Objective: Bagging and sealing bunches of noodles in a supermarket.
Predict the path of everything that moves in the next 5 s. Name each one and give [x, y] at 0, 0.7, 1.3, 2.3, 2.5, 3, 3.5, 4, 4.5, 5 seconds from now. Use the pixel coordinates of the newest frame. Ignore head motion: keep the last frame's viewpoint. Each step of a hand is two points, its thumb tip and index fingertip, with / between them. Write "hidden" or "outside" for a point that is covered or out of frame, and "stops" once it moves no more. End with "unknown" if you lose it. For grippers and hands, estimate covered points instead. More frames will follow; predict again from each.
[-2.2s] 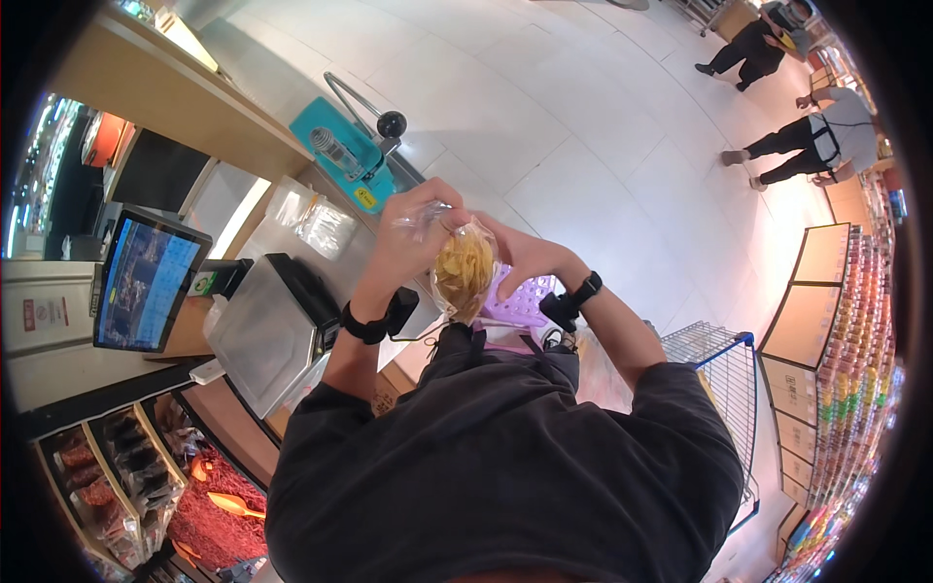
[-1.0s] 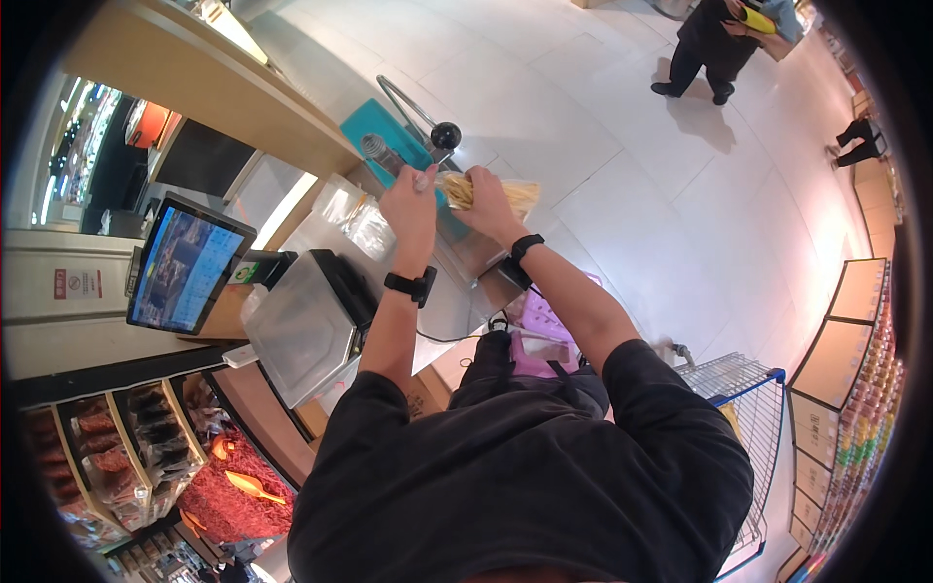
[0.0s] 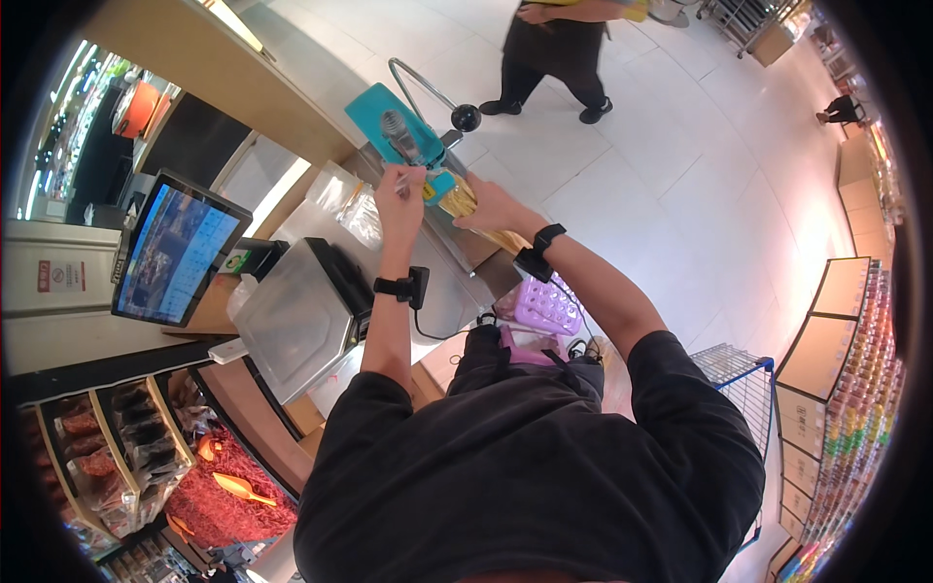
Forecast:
clear bag of yellow noodles: [478, 214] [461, 264] [472, 234] [616, 321] [612, 328] [616, 289] [610, 328] [636, 274] [601, 245] [563, 308]
left hand: [421, 165]/[417, 172] [426, 173]/[422, 183] [438, 164]/[426, 170] [636, 258]/[635, 258] [627, 242]/[621, 241] [617, 237]/[641, 214] [571, 246]/[596, 240] [540, 219]/[543, 218] [545, 214]/[535, 229] [527, 259]/[545, 248]
right hand: [458, 218]/[465, 181] [438, 237]/[433, 210] [446, 230]/[457, 200] [614, 292]/[601, 251] [613, 288]/[590, 276] [609, 231]/[605, 238] [591, 257]/[582, 275] [560, 238]/[556, 233] [553, 230]/[553, 215] [534, 243]/[527, 232]

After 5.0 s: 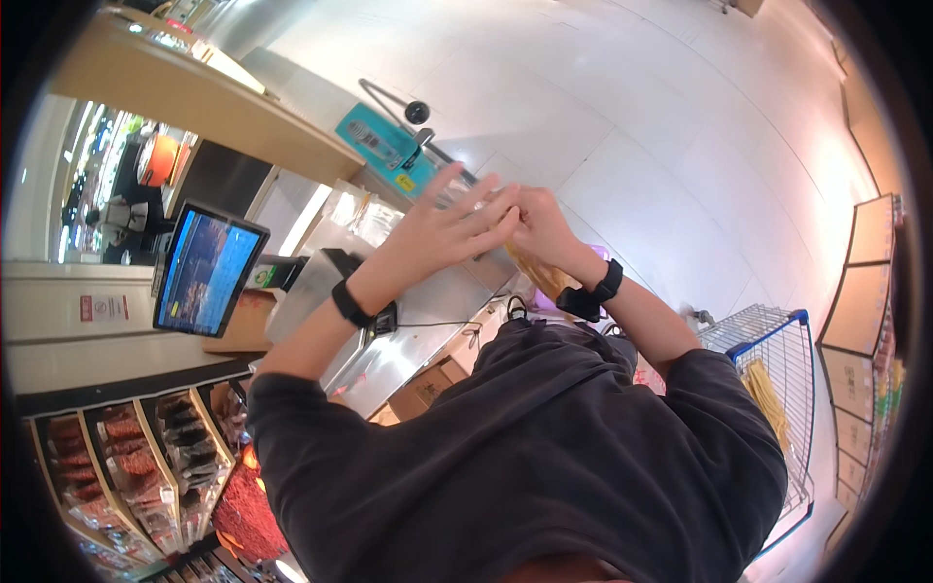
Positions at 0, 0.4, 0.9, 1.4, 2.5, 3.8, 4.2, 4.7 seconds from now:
clear bag of yellow noodles: [536, 265] [500, 232] [469, 166] [458, 179] [454, 242] [438, 248] stops
metal bag-sealer lever with black knob: [417, 112] [417, 112] [417, 112] [417, 112] [417, 112] [417, 112] [417, 112] [439, 117]
left hand: [487, 221]/[498, 206] [461, 192]/[456, 191] [427, 163]/[425, 170] [413, 172]/[408, 185] [408, 177]/[405, 188] [412, 176]/[435, 176] [414, 180]/[436, 186] [416, 178]/[441, 183]
right hand: [503, 211]/[494, 202] [471, 197]/[470, 190] [439, 166]/[432, 159] [435, 174]/[425, 166] [435, 190]/[428, 196] [437, 191]/[432, 180] [461, 181]/[469, 181] [427, 116]/[443, 128]

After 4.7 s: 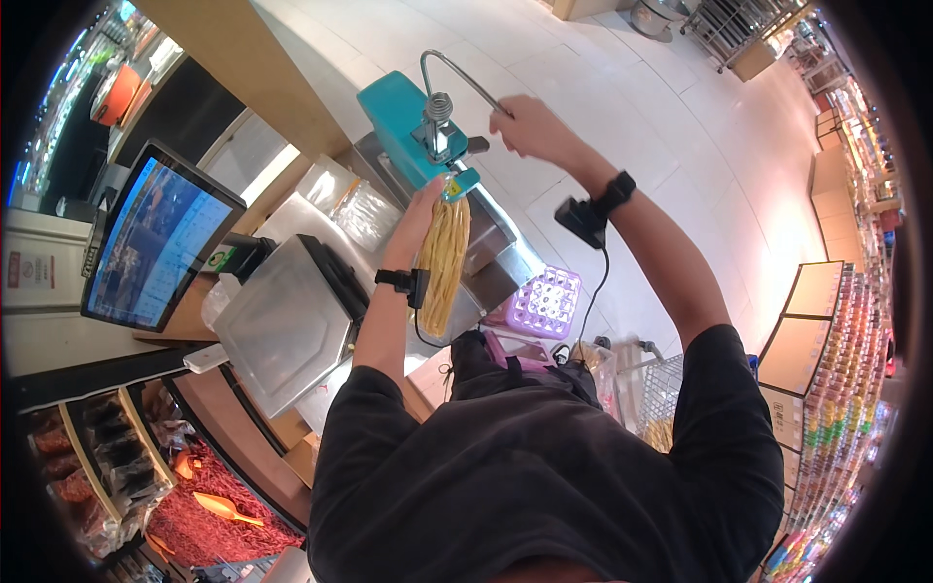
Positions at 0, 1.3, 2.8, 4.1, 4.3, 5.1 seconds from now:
clear bag of yellow noodles: [445, 259] [452, 261] [499, 239] [749, 366] [747, 370] [755, 386]
metal bag-sealer lever with black knob: [518, 121] [523, 242] [502, 106] stops
left hand: [440, 175]/[459, 185] [429, 185]/[463, 208] [534, 201]/[522, 175] [821, 310]/[820, 304] [825, 304]/[813, 323] [839, 318]/[818, 349]
right hand: [492, 112]/[499, 130] [514, 232]/[520, 237] [592, 207]/[594, 207] [697, 397]/[714, 335] [692, 404]/[711, 340] [694, 422]/[712, 355]

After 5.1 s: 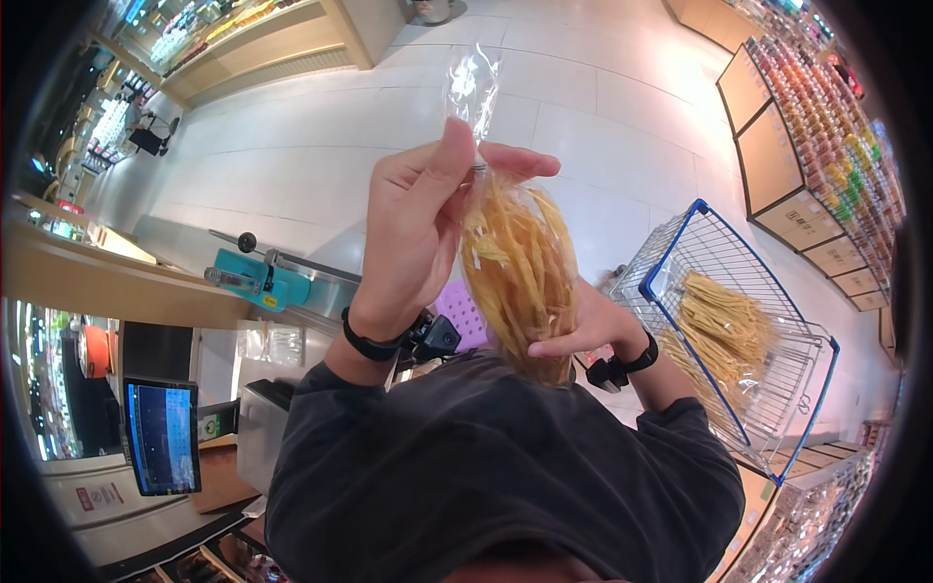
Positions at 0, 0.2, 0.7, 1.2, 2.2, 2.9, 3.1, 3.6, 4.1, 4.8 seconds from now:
clear bag of yellow noodles: [520, 274] [518, 260] [579, 257] [746, 386] [617, 471] [632, 427] [636, 422] [640, 424] [636, 432] [611, 416]
left hand: [447, 117]/[531, 161] [447, 144]/[538, 193] [527, 163]/[577, 178] [586, 346]/[585, 336] [545, 363]/[546, 360] [590, 353]/[575, 337] [595, 361]/[589, 357] [579, 361]/[574, 341] [571, 375]/[570, 336] [597, 340]/[597, 332]
right hand: [531, 352]/[505, 273] [526, 333]/[519, 256] [572, 325]/[595, 255] [721, 387]/[741, 369] [614, 481]/[624, 459] [628, 433]/[638, 414] [632, 429]/[635, 418] [636, 435]/[638, 419] [631, 444]/[635, 424] [605, 424]/[607, 403]

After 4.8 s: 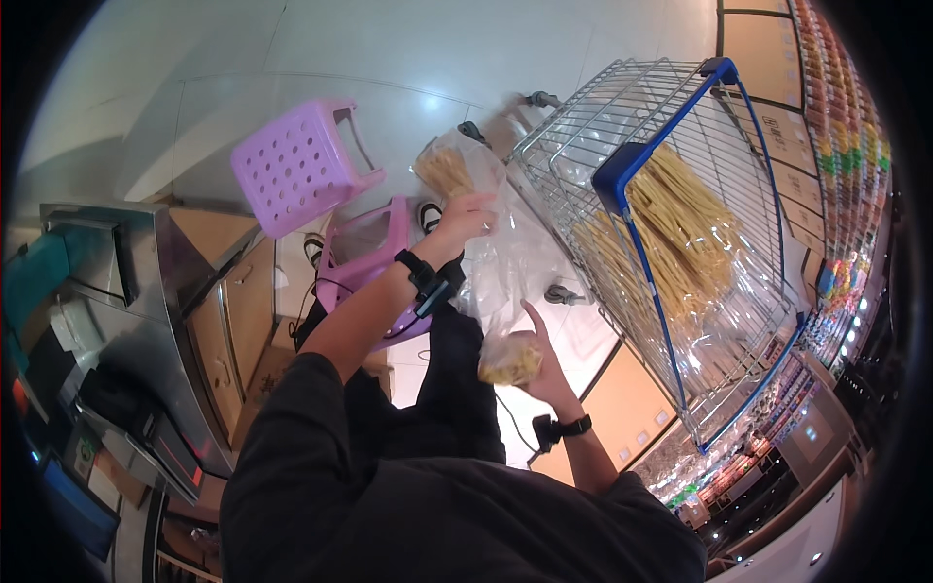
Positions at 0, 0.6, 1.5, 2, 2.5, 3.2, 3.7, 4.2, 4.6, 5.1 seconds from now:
clear bag of yellow noodles: [512, 359] [549, 304] [618, 330] [593, 310] [609, 327] [552, 288] [527, 262] [516, 219] [492, 221] [484, 230]
large clear plastic sack with red lettering: [485, 219] [502, 203] [494, 207] [495, 204] [487, 198] [488, 215] [486, 209] [470, 210] [469, 230] [474, 241]
left hand: [495, 218]/[496, 199] [496, 297]/[501, 223] [505, 256]/[495, 217] [498, 250]/[490, 205] [488, 262]/[495, 211] [499, 243]/[496, 220] [486, 214]/[481, 215] [549, 266]/[543, 266] [566, 307]/[556, 307] [561, 315]/[548, 314]
right hand: [502, 370]/[506, 337] [534, 331]/[541, 298] [580, 341]/[604, 314] [548, 307]/[574, 288] [565, 304]/[586, 270] [530, 289]/[552, 264] [523, 284]/[538, 253] [515, 242]/[524, 221] [510, 240]/[519, 206] [551, 283]/[548, 253]

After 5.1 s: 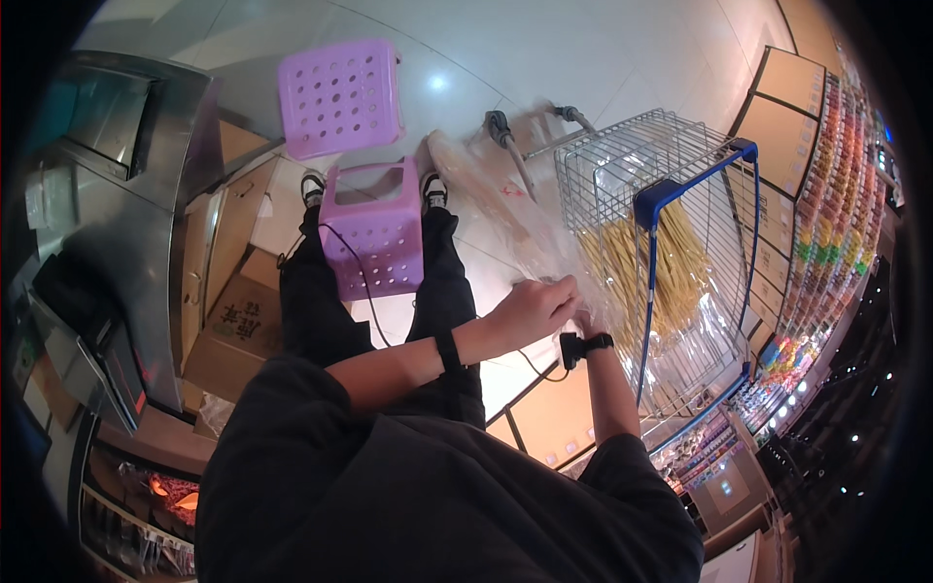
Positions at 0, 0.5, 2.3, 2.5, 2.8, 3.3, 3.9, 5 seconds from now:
clear bag of yellow noodles: [503, 211] [498, 205] hidden hidden hidden [482, 188] [482, 177] [450, 185]
large clear plastic sack with red lettering: [518, 216] [514, 217] [488, 210] [493, 200] [496, 190] [500, 204] [500, 203] [488, 219]
left hand: [578, 299]/[568, 295] [586, 307]/[584, 302] [507, 298]/[512, 284] [526, 253]/[512, 256] [516, 237]/[516, 223] [551, 324]/[555, 302] [537, 312]/[540, 297] [533, 351]/[539, 341]
right hand: [551, 275]/[554, 249] [532, 242]/[534, 223] [546, 224]/[539, 224] [518, 228]/[515, 224] [511, 234]/[506, 225] [492, 216]/[506, 204] [492, 206]/[507, 194] [473, 206]/[472, 184]

